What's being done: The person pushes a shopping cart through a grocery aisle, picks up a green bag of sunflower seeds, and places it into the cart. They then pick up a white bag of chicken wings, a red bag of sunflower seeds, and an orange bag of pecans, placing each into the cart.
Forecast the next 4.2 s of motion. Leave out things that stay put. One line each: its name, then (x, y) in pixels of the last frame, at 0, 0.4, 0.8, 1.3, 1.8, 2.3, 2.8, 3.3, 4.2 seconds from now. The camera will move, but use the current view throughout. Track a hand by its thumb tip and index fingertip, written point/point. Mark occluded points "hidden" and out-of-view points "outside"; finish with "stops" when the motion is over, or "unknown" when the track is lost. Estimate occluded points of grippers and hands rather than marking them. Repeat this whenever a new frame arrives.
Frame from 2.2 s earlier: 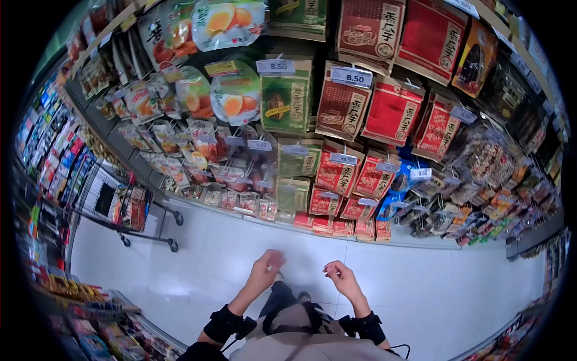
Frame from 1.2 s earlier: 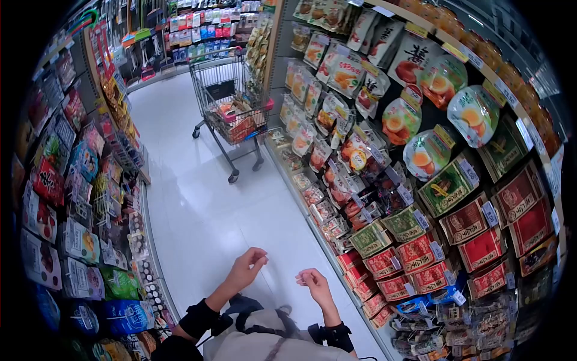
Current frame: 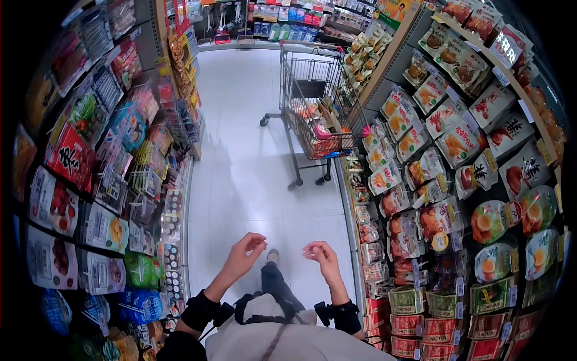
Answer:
left hand: (263, 245)/(264, 240) (298, 180)/(300, 176) (283, 148)/(284, 146) (268, 96)/(269, 95) (280, 82)/(281, 82) (297, 73)/(296, 72) (301, 74)/(303, 72) (294, 73)/(291, 76) (291, 83)/(288, 84)
right hand: (315, 247)/(309, 246) (335, 188)/(329, 189) (329, 165)/(324, 166) (310, 126)/(310, 128) (317, 120)/(319, 120) (312, 123)/(316, 124) (313, 124)/(313, 126) (309, 126)/(312, 128) (311, 140)/(313, 143)

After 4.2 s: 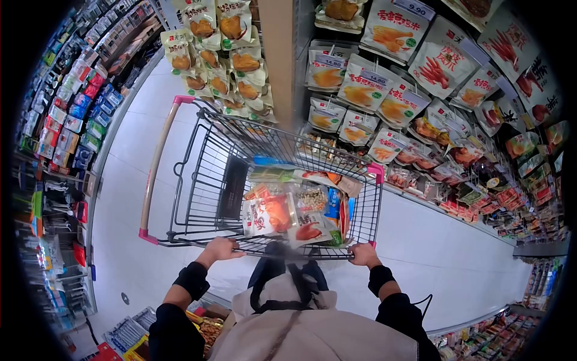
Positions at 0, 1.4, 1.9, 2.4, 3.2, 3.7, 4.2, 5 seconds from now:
shopping cart with pink corners: (269, 188) (316, 203) (322, 196) (332, 193) (335, 190) (316, 184) stops
green bag of sunflower seeds: (272, 174) (272, 174) (272, 174) (272, 174) (272, 174) (272, 174) (272, 174) (314, 162)
left hand: (244, 255)/(234, 251) (307, 268)/(293, 262) (309, 261)/(296, 255) (318, 257)/(304, 253) (321, 255)/(307, 250) (324, 220)/(322, 217) (323, 219)/(322, 214) (319, 213)/(316, 208)
right hand: (352, 259)/(352, 254) (395, 262)/(397, 259) (397, 253)/(399, 251) (403, 245)/(405, 242) (407, 242)/(406, 238) (381, 228)/(381, 220) (335, 187)/(334, 181) (325, 172)/(322, 169)

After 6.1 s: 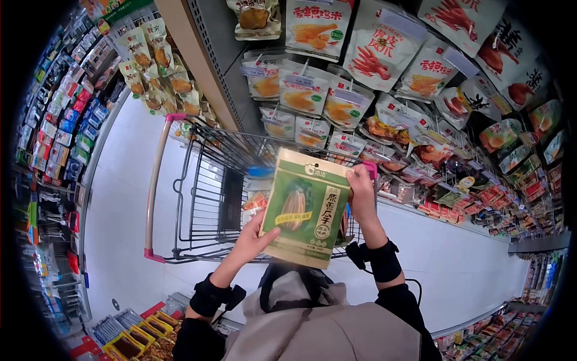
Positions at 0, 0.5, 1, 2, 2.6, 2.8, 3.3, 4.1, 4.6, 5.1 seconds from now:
green bag of sunflower seeds: (305, 208) (311, 212) (321, 213) (315, 223) (320, 228) (323, 230) (321, 246) (316, 268) (282, 306) (312, 323)
left hand: (279, 231)/(277, 210) (295, 249)/(290, 223) (304, 254)/(295, 225) (293, 237)/(293, 215) (301, 242)/(299, 218) (305, 244)/(301, 221) (305, 243)/(303, 229) (300, 273)/(293, 253) (257, 318)/(251, 300) (298, 330)/(299, 315)
right hand: (350, 170)/(349, 174) (343, 239)/(343, 212) (349, 248)/(351, 220) (350, 248)/(344, 220) (356, 251)/(350, 223) (359, 252)/(353, 225) (356, 265)/(351, 242) (349, 288)/(342, 265) (308, 334)/(303, 311) (332, 353)/(335, 333)

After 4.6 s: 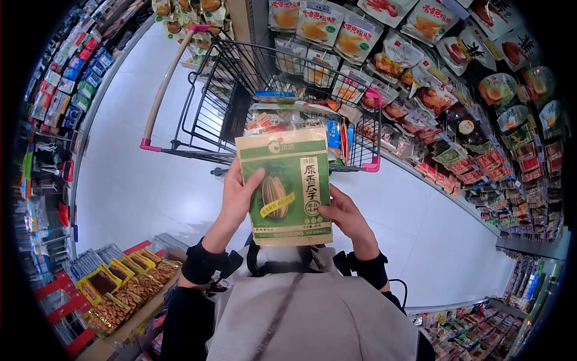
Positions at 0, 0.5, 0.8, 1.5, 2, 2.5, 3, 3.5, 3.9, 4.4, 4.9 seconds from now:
green bag of sunflower seeds: (287, 187) (329, 225) (377, 243) (454, 279) (470, 264) (499, 220) (504, 205) (517, 205) (517, 196) (524, 170) (551, 155)
left hand: (261, 172)/(258, 153) (308, 198)/(310, 180) (363, 216)/(366, 198) (445, 268)/(447, 257) (459, 264)/(458, 254) (487, 219)/(487, 211) (494, 207)/(493, 199) (508, 209)/(506, 202) (509, 201)/(507, 195) (516, 177)/(515, 173) (535, 162)/(535, 155)
right hand: (319, 209)/(314, 180) (345, 247)/(347, 220) (376, 263)/(381, 240) (438, 291)/(443, 277) (456, 278)/(458, 267) (488, 234)/(487, 227) (495, 217)/(493, 212) (508, 216)/(508, 211) (508, 206)/(507, 201) (515, 183)/(515, 176) (545, 167)/(547, 163)

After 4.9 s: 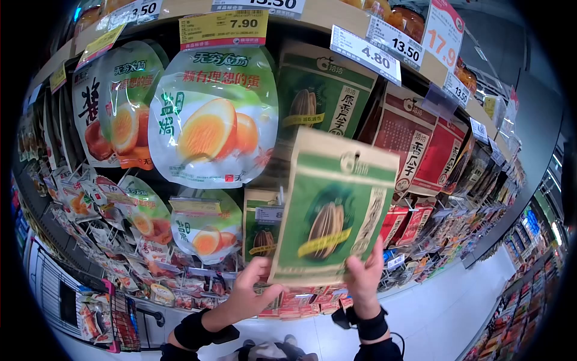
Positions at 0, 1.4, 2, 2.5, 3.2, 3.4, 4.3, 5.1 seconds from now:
green bag of sunflower seeds: (332, 209) (324, 120) (320, 116) stops
left hand: (280, 285)/(277, 265) (266, 293)/(266, 281) (267, 295)/(269, 284) (271, 299)/(273, 289) (268, 300)/(269, 290) (263, 299)/(263, 290) (275, 311)/(275, 303) (326, 339)/(325, 333)
right hand: (350, 257)/(364, 229) (348, 158)/(357, 138) (343, 161)/(347, 148) (354, 194)/(367, 167) (353, 256)/(363, 216) (321, 280)/(323, 253) (342, 308)/(336, 294) (375, 326)/(368, 321)

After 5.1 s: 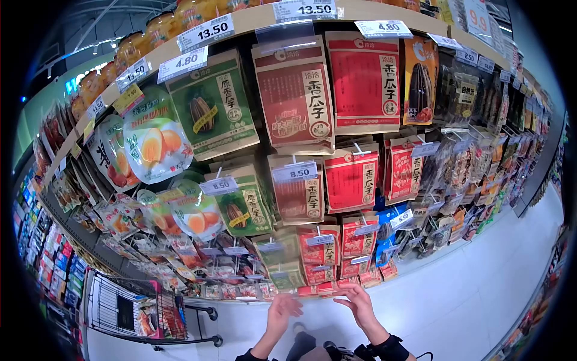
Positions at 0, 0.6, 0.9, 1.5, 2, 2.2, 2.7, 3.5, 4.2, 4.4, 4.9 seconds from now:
left hand: (291, 302)/(293, 296) (273, 244)/(272, 236) (272, 168)/(258, 144) (275, 141)/(269, 129) (270, 137)/(269, 131) (272, 141)/(268, 132) (274, 144)/(269, 133) (266, 143)/(270, 136) (270, 158)/(264, 142) (266, 175)/(254, 154) (280, 197)/(262, 175)
right hand: (348, 293)/(341, 287) (337, 214)/(337, 205) (331, 153)/(341, 131) (327, 144)/(328, 140) (323, 143)/(326, 143) (328, 147)/(328, 142) (331, 147)/(331, 148) (332, 143)/(328, 137) (349, 160)/(339, 151) (360, 168)/(346, 158) (370, 182)/(354, 172)

